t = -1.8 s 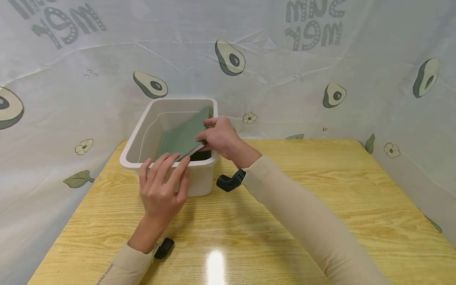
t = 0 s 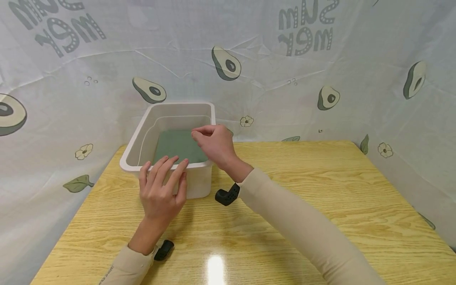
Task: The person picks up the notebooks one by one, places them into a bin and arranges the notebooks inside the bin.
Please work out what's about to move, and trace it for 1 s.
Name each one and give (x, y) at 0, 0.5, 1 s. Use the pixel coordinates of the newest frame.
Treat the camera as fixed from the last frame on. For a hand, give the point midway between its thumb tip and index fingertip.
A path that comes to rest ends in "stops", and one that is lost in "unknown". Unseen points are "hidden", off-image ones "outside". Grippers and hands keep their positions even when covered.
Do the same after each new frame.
right hand: (187, 133) (181, 144) (228, 141)

